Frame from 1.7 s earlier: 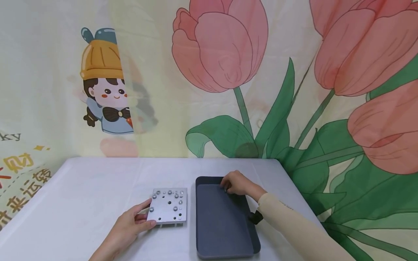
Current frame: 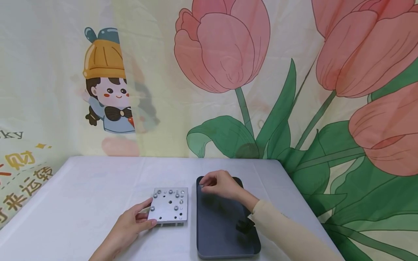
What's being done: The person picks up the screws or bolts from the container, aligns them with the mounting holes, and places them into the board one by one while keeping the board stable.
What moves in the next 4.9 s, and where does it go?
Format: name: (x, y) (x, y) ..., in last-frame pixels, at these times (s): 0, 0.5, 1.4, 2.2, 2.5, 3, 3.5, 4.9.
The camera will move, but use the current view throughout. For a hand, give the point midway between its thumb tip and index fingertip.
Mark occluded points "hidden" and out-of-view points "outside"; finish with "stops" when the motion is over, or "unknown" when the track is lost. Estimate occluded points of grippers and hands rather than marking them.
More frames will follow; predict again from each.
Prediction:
small silver screw: (202, 186) (192, 195) (181, 210) stops
small silver screw: hidden (236, 189) (236, 189) (236, 189) (236, 189) (236, 189) (236, 189) (227, 191)
right hand: (200, 189) (190, 200) (179, 214) (180, 214) (189, 205) (221, 187) (232, 184) (223, 192)

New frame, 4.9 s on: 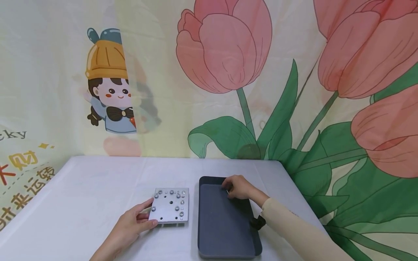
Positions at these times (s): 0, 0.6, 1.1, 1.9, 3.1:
small silver screw: (228, 192) (224, 194) (218, 193) (203, 193) (178, 210)
right hand: (224, 193) (224, 195) (217, 194) (200, 195) (176, 213)

